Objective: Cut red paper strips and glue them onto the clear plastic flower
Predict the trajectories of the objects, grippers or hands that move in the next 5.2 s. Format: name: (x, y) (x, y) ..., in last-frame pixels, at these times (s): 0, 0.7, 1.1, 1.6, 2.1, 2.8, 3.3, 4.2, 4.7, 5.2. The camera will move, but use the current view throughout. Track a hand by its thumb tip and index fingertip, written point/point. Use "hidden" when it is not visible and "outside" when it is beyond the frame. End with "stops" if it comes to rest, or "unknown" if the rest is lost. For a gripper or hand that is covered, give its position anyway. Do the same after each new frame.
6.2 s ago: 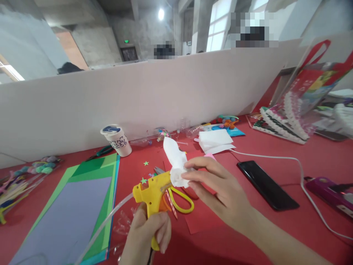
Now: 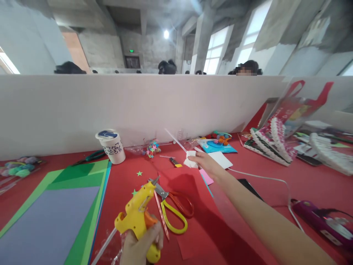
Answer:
yellow hot glue gun: (137, 213) (141, 207) (144, 208) (104, 204) (125, 209) (132, 221) (144, 229) (130, 229) (139, 223) (170, 215)
crumpled white tissue: (191, 160) (179, 225) (191, 226) (206, 209) (213, 232) outside hidden hidden hidden hidden
short translucent glue stick: (176, 141) (137, 173) (134, 181) (122, 189) (131, 185) (140, 196) (154, 202) (175, 146) (168, 155) (168, 155)
left hand: (159, 221)/(153, 237) (161, 201)/(152, 199) (170, 208)/(165, 210) (140, 204)/(128, 206) (153, 212)/(144, 210) (158, 237)/(151, 241) (171, 253)/(165, 255) (146, 264)/(151, 233) (146, 259)/(148, 234) (172, 247)/(164, 217)
right hand: (185, 157)/(184, 156) (171, 220)/(175, 224) (185, 217)/(177, 218) (205, 202)/(202, 204) (205, 219)/(208, 218) outside unknown

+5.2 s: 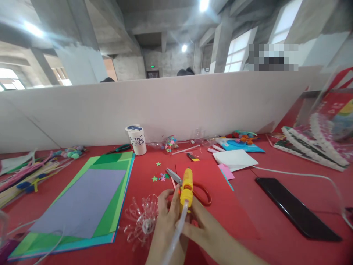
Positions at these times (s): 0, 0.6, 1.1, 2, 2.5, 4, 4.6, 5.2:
yellow hot glue gun: (187, 188) (211, 182) (210, 177) (200, 184) (216, 174) (205, 195) (182, 197) (178, 196)
clear plastic flower: (143, 220) (143, 220) (159, 219) (164, 225) (169, 223) (169, 222) (167, 238) (167, 238)
thin copper light wire: hidden hidden hidden (171, 220) (178, 221) (183, 229) (184, 245) (180, 254)
red and yellow scissors: (190, 188) (190, 188) (190, 188) (192, 188) (200, 181) stops
left hand: (188, 216)/(182, 191) (143, 213)/(148, 199) (160, 206)/(157, 192) (161, 207)/(161, 199) (164, 211)/(164, 200) (154, 206)/(158, 201) (157, 218)/(162, 211) (155, 217)/(160, 211)
right hand: (177, 220)/(172, 197) (202, 194)/(201, 192) (200, 193)/(201, 185) (205, 195)/(205, 189) (208, 186)/(206, 181) (196, 196)/(204, 212) (178, 201)/(194, 215) (162, 210)/(163, 218)

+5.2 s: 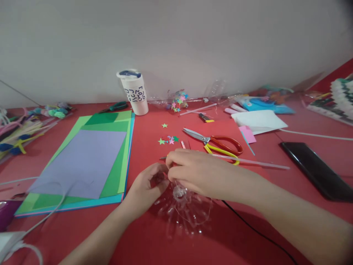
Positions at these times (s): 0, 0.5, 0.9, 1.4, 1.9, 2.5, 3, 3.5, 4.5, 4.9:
clear plastic flower: (181, 200) (182, 195) (178, 192) (183, 190) (184, 190) (181, 188) (180, 187) (178, 187) (186, 201) (188, 202)
thin copper light wire: (201, 219) (198, 223) (187, 218) (195, 209) (194, 215) (185, 215) (181, 212) (185, 200) (188, 233) (189, 231)
left hand: (166, 181)/(172, 176) (167, 181)/(172, 180) (164, 177)/(166, 178) (183, 190)/(189, 176) (174, 186)/(181, 178) (164, 186)/(162, 193) (163, 181)/(158, 188) (156, 184)/(153, 182) (168, 191)/(171, 187) (180, 192)/(179, 200)
right hand: (177, 177)/(178, 185) (189, 153)/(188, 157) (213, 170)/(208, 177) (210, 177)/(210, 183) (212, 172)/(200, 173) (207, 173)/(202, 175) (210, 178)/(210, 181) (214, 198)/(214, 201) (215, 209)/(213, 221) (210, 202)/(207, 213)

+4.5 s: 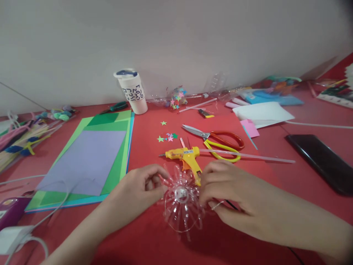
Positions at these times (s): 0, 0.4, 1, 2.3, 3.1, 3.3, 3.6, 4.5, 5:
clear plastic flower: (181, 197) (183, 197) (179, 191) (188, 193) (188, 186) (186, 182) (185, 184) (186, 191) (189, 194)
thin copper light wire: (183, 228) (184, 226) (177, 213) (173, 199) (162, 229) (141, 224) (160, 191) (161, 166) (172, 170)
left hand: (165, 187)/(168, 183) (177, 188)/(176, 195) (174, 176)/(174, 184) (169, 167)/(174, 179) (131, 190)/(132, 213) (117, 182)/(115, 187) (134, 172)/(130, 173) (174, 190)/(183, 187) (167, 169)/(177, 172)
right hand: (211, 204)/(208, 216) (202, 197)/(202, 208) (191, 178)/(187, 185) (187, 148)/(183, 149) (194, 181)/(185, 177) (193, 178)/(188, 176) (192, 179)/(191, 179) (195, 196)/(186, 200) (192, 186)/(189, 192)

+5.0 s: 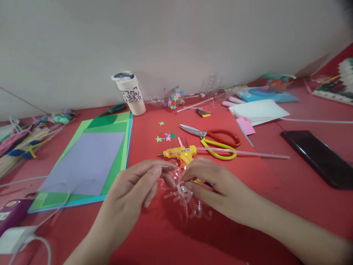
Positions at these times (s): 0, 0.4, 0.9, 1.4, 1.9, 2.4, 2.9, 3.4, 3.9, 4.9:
clear plastic flower: (184, 191) (186, 178) (185, 180) (186, 179) (185, 183) (189, 190) (189, 190) (190, 192) (188, 190) (190, 193)
thin copper light wire: (167, 168) (159, 179) (146, 184) (151, 198) (237, 195) (218, 184) (205, 181) hidden hidden hidden
left hand: (162, 167)/(172, 170) (148, 188)/(155, 187) (153, 148)/(148, 155) (162, 155)/(162, 138) (178, 169)/(187, 165) (188, 181)/(191, 165) (182, 172)/(184, 169) (185, 176)/(192, 178) (184, 170)/(191, 173) (179, 174)/(182, 181)
right hand: (187, 183)/(184, 189) (190, 173)/(188, 181) (190, 176)/(188, 182) (193, 172)/(196, 173) (193, 172)/(193, 175) (212, 185)/(208, 185) (202, 170)/(205, 177) (205, 171)/(201, 180) (201, 168)/(197, 178) (193, 170)/(193, 176)

